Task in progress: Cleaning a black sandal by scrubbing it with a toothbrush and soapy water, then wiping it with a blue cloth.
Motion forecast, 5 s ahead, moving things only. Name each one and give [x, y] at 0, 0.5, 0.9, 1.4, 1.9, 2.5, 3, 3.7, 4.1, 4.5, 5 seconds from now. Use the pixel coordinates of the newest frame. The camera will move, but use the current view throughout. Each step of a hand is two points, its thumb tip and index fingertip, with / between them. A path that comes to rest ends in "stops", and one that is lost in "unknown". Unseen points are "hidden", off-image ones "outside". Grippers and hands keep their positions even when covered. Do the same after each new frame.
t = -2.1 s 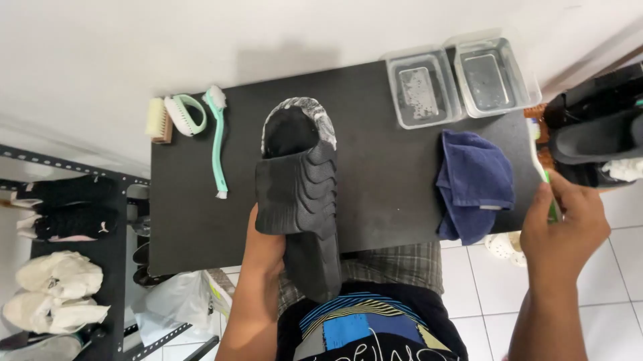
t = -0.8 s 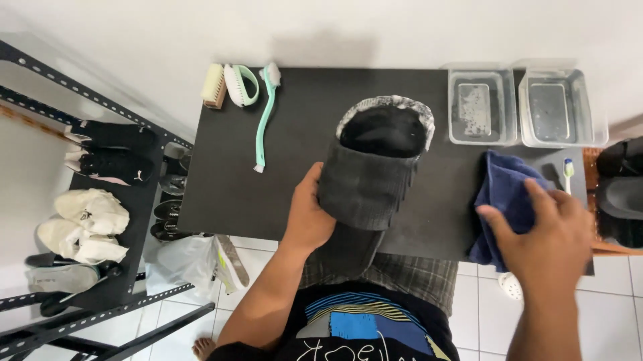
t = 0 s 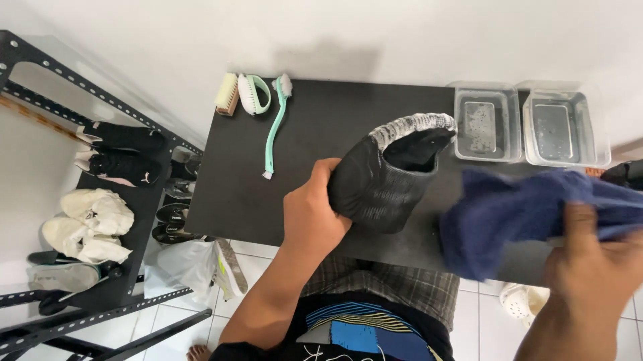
black slide sandal: [387, 175] [369, 170] [373, 182] [385, 195] [400, 200] [396, 184] [403, 189] [392, 190] [389, 199] [395, 194] [388, 191]
blue cloth: [527, 216] [422, 222] [493, 217] [449, 166] [467, 178] [453, 192] [517, 175] [544, 161] [478, 188] [489, 186] [468, 196]
left hand: [340, 202]/[341, 169] [324, 200]/[324, 170] [323, 196]/[333, 169] [339, 200]/[360, 175] [347, 195]/[373, 182] [363, 182]/[375, 181] [361, 182]/[363, 174] [353, 191]/[344, 169] [364, 196]/[348, 163] [373, 201]/[353, 144] [377, 203]/[354, 144]
right hand: [564, 194]/[588, 192] [436, 232]/[446, 203] [505, 222]/[530, 201] [431, 182]/[441, 148] [459, 119]/[488, 155] [462, 148]/[480, 138] [592, 199]/[544, 135] [597, 129]/[536, 125] [499, 164]/[476, 164] [514, 130]/[469, 158] [485, 137]/[473, 168]

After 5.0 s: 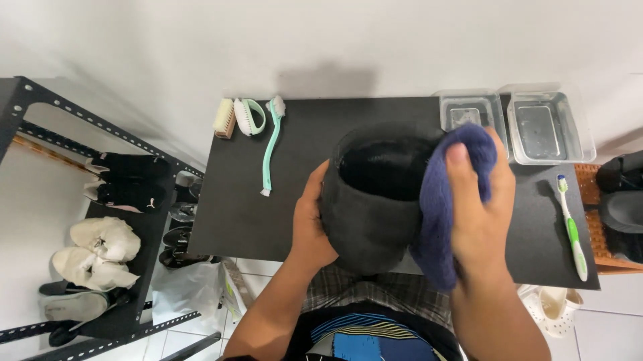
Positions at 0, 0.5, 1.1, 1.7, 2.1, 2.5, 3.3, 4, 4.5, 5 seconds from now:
black slide sandal: [374, 201] [365, 189] [369, 200] [384, 207] [378, 199] [388, 202] [394, 215] [366, 212] [379, 212] [371, 216]
blue cloth: [447, 201] [442, 193] [444, 180] [463, 188] [462, 169] [472, 188] [442, 198] [404, 190] [435, 175] [413, 199]
left hand: [365, 213]/[339, 159] [359, 202]/[347, 158] [366, 204]/[358, 176] [367, 216]/[353, 168] [356, 207]/[342, 161] [364, 218]/[344, 167] [362, 215]/[377, 180] [345, 202]/[358, 173] [345, 213]/[368, 178] [355, 204]/[361, 182]
right hand: [451, 145]/[445, 173] [447, 144]/[445, 146] [455, 123]/[437, 140] [456, 128]/[460, 132] [451, 122]/[455, 130] [472, 141]/[475, 146] [406, 170]/[413, 159] [383, 171]/[386, 150] [405, 118]/[435, 98] [412, 163]/[418, 160]

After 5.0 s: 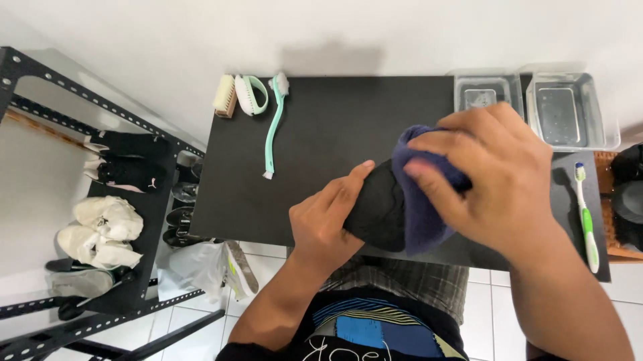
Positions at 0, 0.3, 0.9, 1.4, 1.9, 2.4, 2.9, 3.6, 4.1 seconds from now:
black slide sandal: [380, 206] [398, 194] [400, 189] [371, 169] [383, 178] [385, 185] [389, 191] [383, 176] [379, 174]
blue cloth: [427, 189] [481, 129] [484, 157] [422, 212] [441, 165] [470, 181] [465, 170] [455, 150] [444, 152]
left hand: [362, 191]/[370, 169] [374, 197]/[361, 159] [366, 199]/[349, 152] [357, 175]/[338, 128] [374, 183]/[357, 142] [367, 175]/[364, 141] [374, 187]/[373, 145] [377, 180]/[356, 134] [377, 181]/[353, 135]
right hand: [429, 149]/[434, 146] [500, 70]/[493, 76] [531, 150]/[495, 135] [439, 195]/[439, 172] [444, 164]/[445, 136] [536, 177]/[494, 148] [467, 135]/[456, 112] [457, 145]/[457, 117] [445, 158]/[445, 133]

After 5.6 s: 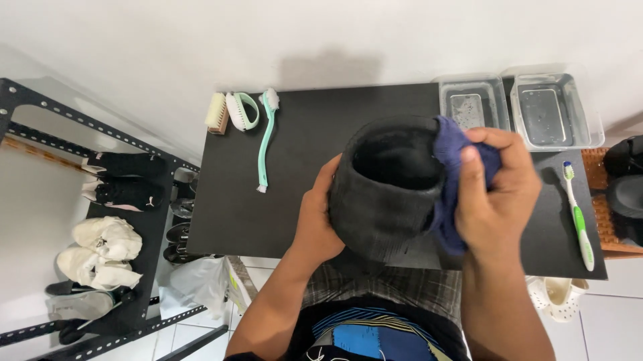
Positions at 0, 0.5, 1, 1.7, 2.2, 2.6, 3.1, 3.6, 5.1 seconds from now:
black slide sandal: [388, 193] [397, 203] [399, 195] [394, 190] [394, 198] [380, 194] [385, 194] [396, 198] [401, 175]
blue cloth: [457, 180] [469, 186] [465, 183] [453, 184] [450, 195] [436, 190] [440, 202] [464, 166] [458, 161]
left hand: [369, 206]/[351, 156] [374, 209]/[362, 168] [379, 206]/[362, 161] [370, 202]/[354, 156] [370, 213]/[351, 164] [363, 207]/[343, 163] [368, 204]/[346, 160] [375, 237]/[342, 165] [362, 217]/[342, 180]
right hand: [475, 148]/[470, 136] [506, 157]/[494, 147] [494, 145]/[482, 139] [469, 125]/[456, 143] [469, 147]/[458, 154] [464, 142]/[444, 146] [466, 134]/[444, 155] [479, 122]/[466, 128] [460, 122]/[457, 125]

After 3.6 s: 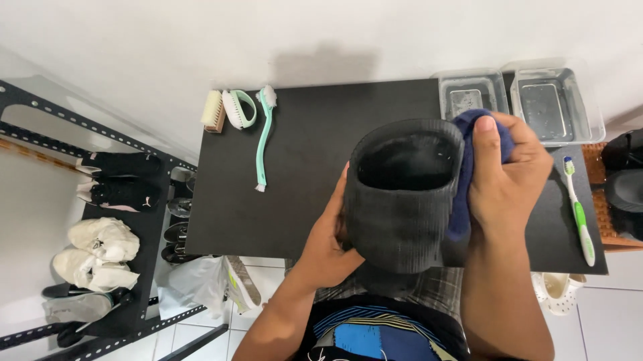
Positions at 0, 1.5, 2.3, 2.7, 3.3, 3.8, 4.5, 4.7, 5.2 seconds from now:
black slide sandal: [402, 199] [406, 174] [364, 168] [361, 183] [358, 177] [370, 180] [367, 182] [366, 184] [406, 192]
blue cloth: [470, 165] [464, 160] [438, 214] [448, 210] [513, 216] [511, 212] [515, 221] stops
green and white toothbrush: [578, 211] [578, 211] [578, 211] [578, 211] [578, 211] [578, 211] [579, 208] [606, 206] [618, 162]
left hand: [381, 238]/[346, 164] [365, 216]/[345, 179] [334, 207]/[317, 171] [334, 210]/[320, 178] [334, 209]/[317, 176] [344, 212]/[328, 177] [340, 212]/[325, 178] [338, 213]/[323, 179] [369, 221]/[360, 182]
right hand: [487, 121]/[472, 126] [467, 120]/[463, 123] [459, 193]/[476, 177] [507, 206]/[525, 192] [515, 209]/[565, 183] [522, 176]/[554, 171] [573, 221]/[588, 222] [608, 222]/[611, 224] [613, 183]/[612, 163]

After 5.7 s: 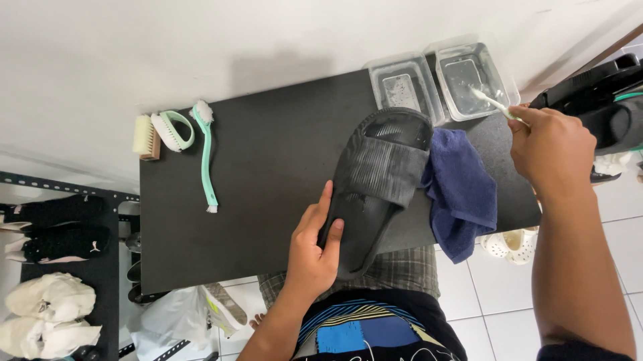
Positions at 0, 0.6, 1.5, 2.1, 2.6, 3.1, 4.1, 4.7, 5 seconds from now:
black slide sandal: [374, 189] [373, 192] [360, 195] [350, 196] [349, 196] [341, 193] [332, 196] [315, 196] [309, 194]
green and white toothbrush: [502, 108] [500, 107] [495, 107] [507, 102] [509, 107] [507, 104] [501, 133] [504, 130] [494, 129]
left hand: [339, 224]/[327, 186] [338, 224]/[327, 187] [328, 226]/[314, 190] [317, 228]/[303, 192] [316, 228]/[301, 191] [310, 228]/[295, 192] [303, 232]/[286, 197] [286, 234]/[268, 199] [275, 228]/[261, 195]
right hand: [518, 123]/[515, 112] [518, 122]/[514, 112] [515, 113]/[516, 114] [522, 110]/[528, 111] [528, 115]/[528, 112] [526, 120]/[529, 122] [512, 146]/[517, 145] [517, 146]/[520, 143] [518, 144]/[516, 142]

